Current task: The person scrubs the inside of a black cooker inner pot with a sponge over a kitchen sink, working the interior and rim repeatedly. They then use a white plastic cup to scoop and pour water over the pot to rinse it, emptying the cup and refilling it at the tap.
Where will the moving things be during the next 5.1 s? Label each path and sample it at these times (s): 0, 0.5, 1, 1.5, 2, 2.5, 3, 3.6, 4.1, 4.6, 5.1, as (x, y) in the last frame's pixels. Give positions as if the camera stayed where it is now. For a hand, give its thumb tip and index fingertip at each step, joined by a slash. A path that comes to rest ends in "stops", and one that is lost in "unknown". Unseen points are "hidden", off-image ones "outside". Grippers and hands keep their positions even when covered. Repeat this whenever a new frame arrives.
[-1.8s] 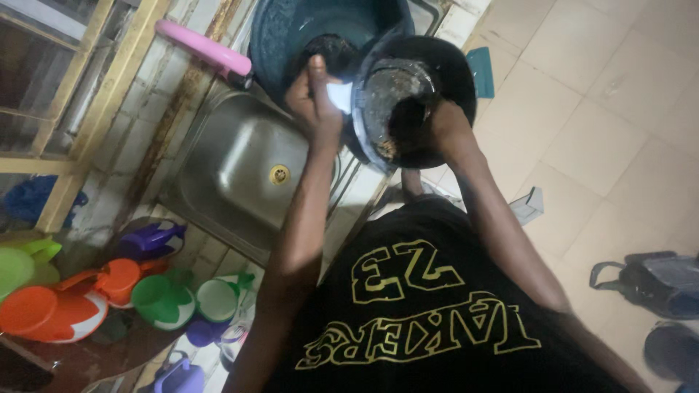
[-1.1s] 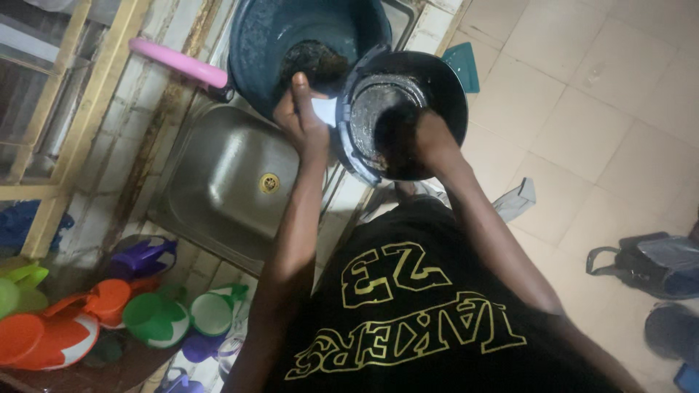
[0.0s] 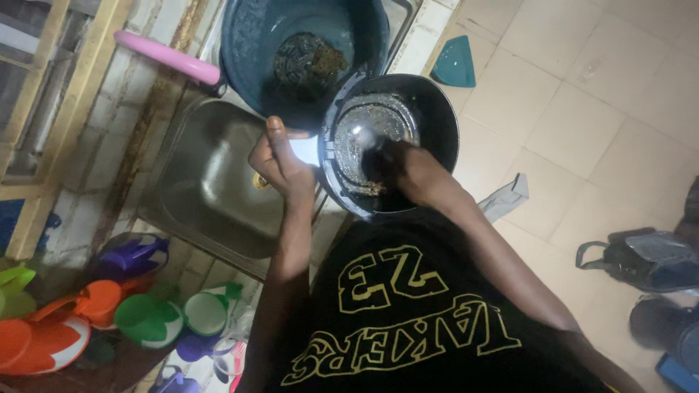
black pot with white handle: (388, 144) (384, 130) (387, 135) (371, 121) (372, 122) (364, 123) (370, 133) (364, 146) (357, 152) (356, 155) (351, 149)
metal spoon: (372, 142) (399, 106) (400, 106) (401, 121) (400, 108) (395, 132) (386, 126) (382, 144) (369, 129) (370, 146) (372, 143)
left hand: (273, 121)/(303, 136) (277, 112)/(305, 124) (270, 110)/(302, 122) (309, 118)/(316, 142) (323, 117)/(315, 150) (315, 112)/(311, 142) (336, 119)/(326, 149) (334, 126)/(323, 154) (334, 124)/(322, 151) (341, 114)/(331, 128) (327, 105)/(314, 132)
right hand: (406, 174)/(392, 154) (399, 145)/(397, 116) (412, 149)/(412, 105) (413, 142)/(409, 133) (410, 123)/(405, 114) (402, 144)/(397, 138) (397, 138)/(388, 129) (392, 155)/(380, 144) (385, 152)/(370, 127) (383, 153)/(378, 164) (388, 151)/(380, 154)

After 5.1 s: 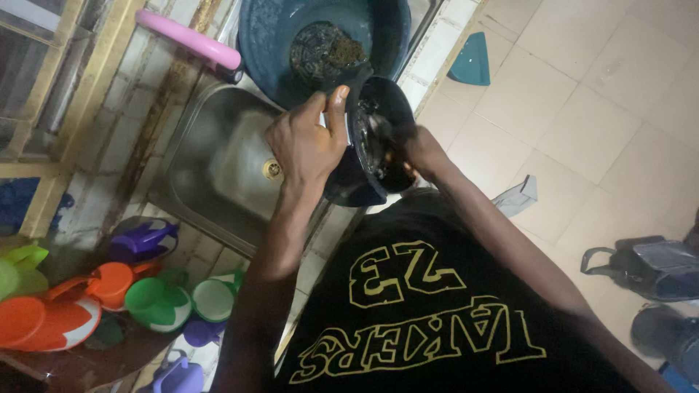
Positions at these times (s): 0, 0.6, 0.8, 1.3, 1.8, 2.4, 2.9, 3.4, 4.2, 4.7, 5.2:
black pot with white handle: (366, 138) (390, 131) (391, 130) (396, 137) (392, 134) (388, 125) (383, 126) (377, 124) (408, 113) (403, 125) (398, 121)
metal spoon: (382, 133) (405, 129) (413, 128) (413, 130) (408, 129) (404, 117) (408, 119) (399, 117) hidden hidden hidden
left hand: (343, 90)/(328, 118) (318, 102)/(328, 126) (308, 104)/(325, 120) (314, 105)/(328, 126) (323, 78)/(331, 104) (363, 155)/(326, 138) (336, 139)/(333, 138) (333, 128)/(325, 116) (365, 101)/(350, 72) (369, 99)/(360, 71) (363, 95)/(355, 69)
right hand: (398, 142)/(390, 145) (408, 134)/(410, 117) (419, 138)/(421, 127) (421, 127)/(426, 127) (406, 125)/(416, 135) (420, 140)/(411, 106) (424, 142)/(413, 118) (412, 152)/(409, 108) (401, 125)/(397, 104) (405, 128)/(390, 109) (386, 158)/(373, 146)

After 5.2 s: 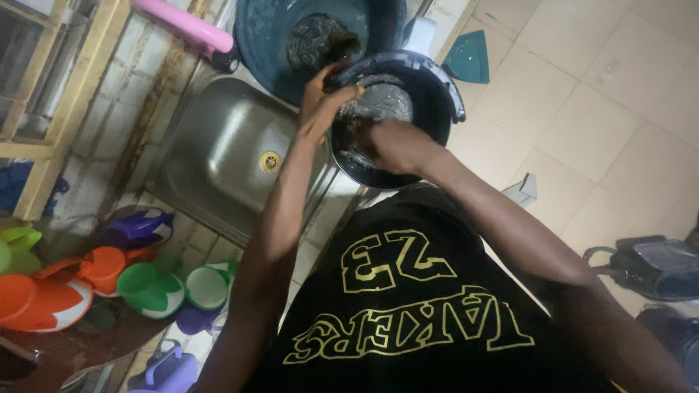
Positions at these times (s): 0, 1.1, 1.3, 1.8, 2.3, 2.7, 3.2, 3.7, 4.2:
black pot with white handle: (391, 118) (390, 125) (388, 123) (401, 114) (399, 109) (390, 121) (390, 128) (394, 131) (384, 131)
metal spoon: hidden hidden hidden hidden hidden hidden (360, 176) (361, 164) (382, 173)
left hand: (357, 91)/(350, 65) (357, 98)/(351, 79) (355, 96)/(353, 81) (366, 89)/(354, 52) (358, 83)/(351, 49) (347, 98)/(335, 68) (343, 113)/(324, 82) (348, 110)/(330, 77) (347, 109)/(327, 78)
right hand: (379, 155)/(367, 143) (375, 145)/(363, 145) (376, 145)/(358, 143) (386, 153)/(364, 139) (388, 161)/(373, 150) (381, 179)/(363, 170) (384, 180)/(374, 174) (396, 177)/(373, 173) (405, 174)/(395, 179)

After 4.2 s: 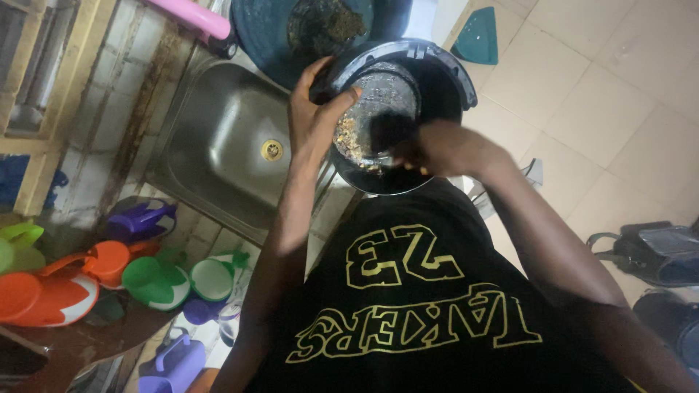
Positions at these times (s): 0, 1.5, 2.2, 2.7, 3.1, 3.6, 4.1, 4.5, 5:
black pot with white handle: (394, 116) (380, 113) (379, 112) (384, 114) (381, 115) (377, 113) (374, 108) stops
metal spoon: (391, 160) (390, 153) (372, 144) (378, 141) (382, 139) (388, 135) (391, 114) (384, 120) (376, 127)
left hand: (355, 92)/(335, 59) (349, 90)/(324, 63) (347, 90)/(318, 64) (349, 92)/(328, 60) (347, 92)/(322, 62) (344, 93)/(316, 63) (347, 88)/(316, 58) stops
right hand: (415, 161)/(404, 166) (406, 144)/(412, 137) (390, 147)/(395, 146) (394, 115)/(373, 95) (391, 146)/(395, 145) (407, 124)/(416, 119) (411, 103)/(418, 105) (423, 126)/(417, 119) (412, 137)/(412, 132)

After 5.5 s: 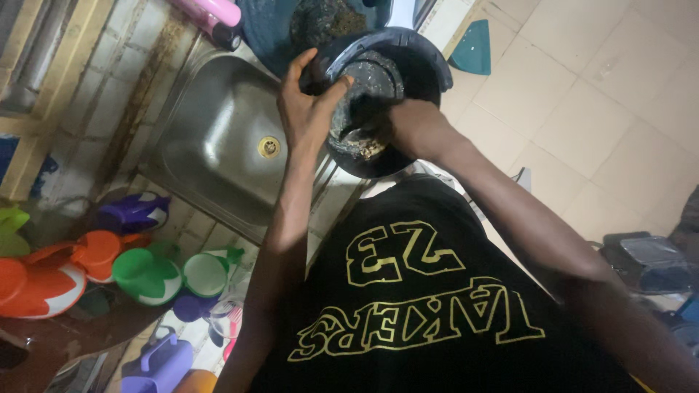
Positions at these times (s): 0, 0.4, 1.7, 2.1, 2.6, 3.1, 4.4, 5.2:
black pot with white handle: (380, 103) (382, 104) (370, 118) (369, 115) (369, 112) (368, 113) (360, 130) (363, 132)
metal spoon: (369, 134) (371, 140) (397, 103) (392, 121) (386, 141) (373, 159) (388, 67) (416, 22)
left hand: (349, 82)/(315, 54) (351, 82)/(317, 55) (329, 105)/(314, 96) (344, 101)/(302, 81) (341, 92)/(302, 70) (341, 92)/(300, 75) (315, 134)/(313, 134) (320, 135)/(333, 128)
right hand: (390, 133)/(396, 133) (388, 134)/(407, 136) (431, 107)/(418, 105) (410, 116)/(414, 117) (409, 141)/(411, 140) (402, 170)/(402, 161) (415, 82)/(403, 69) (445, 53)/(429, 31)

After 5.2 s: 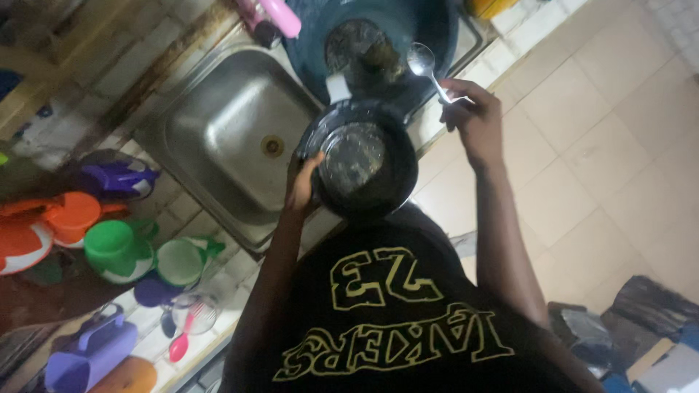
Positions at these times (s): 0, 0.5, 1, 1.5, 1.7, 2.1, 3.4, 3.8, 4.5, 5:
black pot with white handle: (358, 158) (381, 139) (380, 142) (382, 139) (382, 138) (380, 138) (407, 142) (388, 128) (376, 152) (371, 136)
metal spoon: (433, 76) (391, 115) (385, 140) (380, 165) (379, 166) (378, 165) (378, 184) (402, 148) (438, 64) (381, 158)
left hand: (317, 152)/(329, 146) (338, 127)/(322, 98) (346, 131)/(321, 94) (351, 125)/(320, 89) (353, 126)/(319, 86) (355, 125)/(315, 84) (392, 124)/(351, 82) (355, 110)/(333, 99) (335, 148)/(329, 141) (326, 134)/(327, 133)
right hand: (451, 111)/(442, 87) (406, 139)/(403, 121) (405, 143)/(404, 133) (395, 158)/(385, 141) (399, 161)/(391, 156) (417, 155)/(420, 153) (394, 193)/(379, 181) (425, 171)/(411, 151) (456, 101)/(444, 74) (410, 182)/(391, 156)

